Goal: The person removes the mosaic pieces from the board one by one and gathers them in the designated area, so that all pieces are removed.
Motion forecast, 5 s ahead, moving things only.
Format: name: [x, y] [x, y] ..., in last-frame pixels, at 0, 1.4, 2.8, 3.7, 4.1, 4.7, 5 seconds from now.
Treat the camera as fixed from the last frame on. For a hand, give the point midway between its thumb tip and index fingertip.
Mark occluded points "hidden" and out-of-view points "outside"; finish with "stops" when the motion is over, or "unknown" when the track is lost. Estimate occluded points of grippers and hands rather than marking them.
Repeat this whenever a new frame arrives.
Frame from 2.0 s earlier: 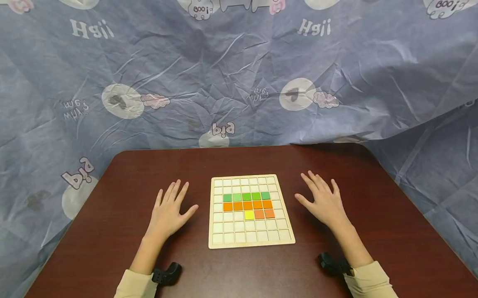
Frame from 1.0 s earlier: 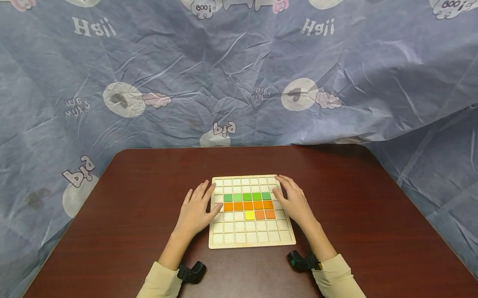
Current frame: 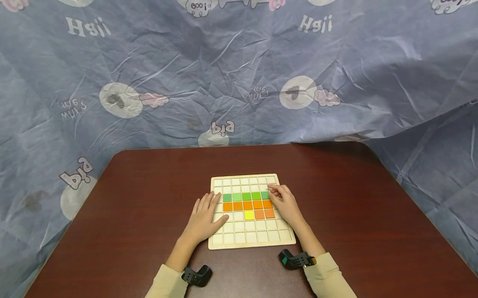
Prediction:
sea-green square tile: [265, 195] [265, 195] [268, 195] [289, 191] stops
right hand: [273, 190] [271, 194] [274, 193] [293, 190] stops

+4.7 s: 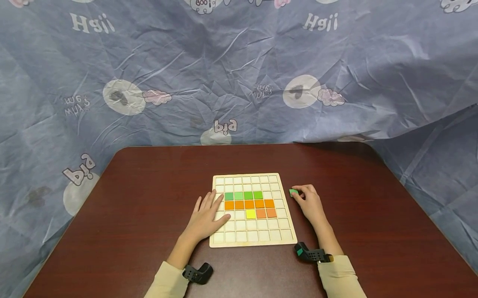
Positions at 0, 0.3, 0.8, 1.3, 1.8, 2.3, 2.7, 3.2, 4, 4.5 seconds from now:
right hand: [298, 190] [298, 190] [301, 188] [295, 184] [269, 188] [263, 193] stops

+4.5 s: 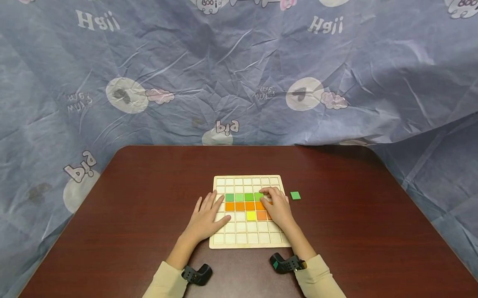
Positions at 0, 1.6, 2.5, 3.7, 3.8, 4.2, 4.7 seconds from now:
lime-green square tile: [258, 197] [261, 197] [277, 192] [307, 191] stops
right hand: [265, 195] [266, 196] [282, 190] [313, 190] stops

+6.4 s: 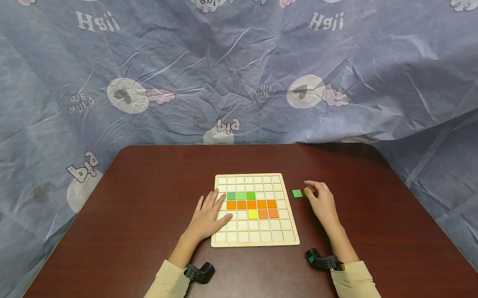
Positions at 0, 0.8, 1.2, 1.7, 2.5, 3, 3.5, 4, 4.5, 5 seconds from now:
right hand: [311, 186] [275, 186] [261, 187] [256, 189] [256, 193] stops

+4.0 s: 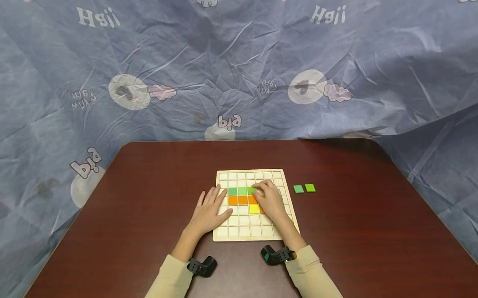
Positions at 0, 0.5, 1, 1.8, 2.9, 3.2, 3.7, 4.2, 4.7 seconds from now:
lime-green square tile: [252, 190] [251, 191] [252, 191] [251, 191] [255, 190] [267, 187] [298, 184] [321, 183] [324, 186]
right hand: [257, 189] [257, 190] [257, 190] [257, 190] [261, 188] [272, 186] [304, 180] [327, 180] [330, 184]

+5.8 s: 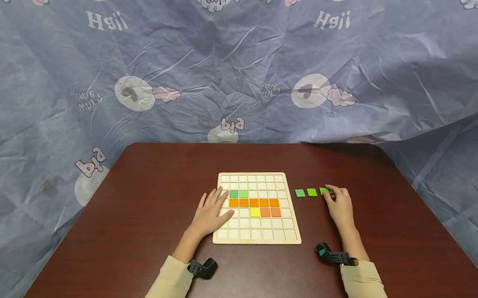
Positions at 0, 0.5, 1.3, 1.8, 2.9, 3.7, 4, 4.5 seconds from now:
right hand: [331, 188] [330, 187] [290, 186] [251, 189] [247, 193] stops

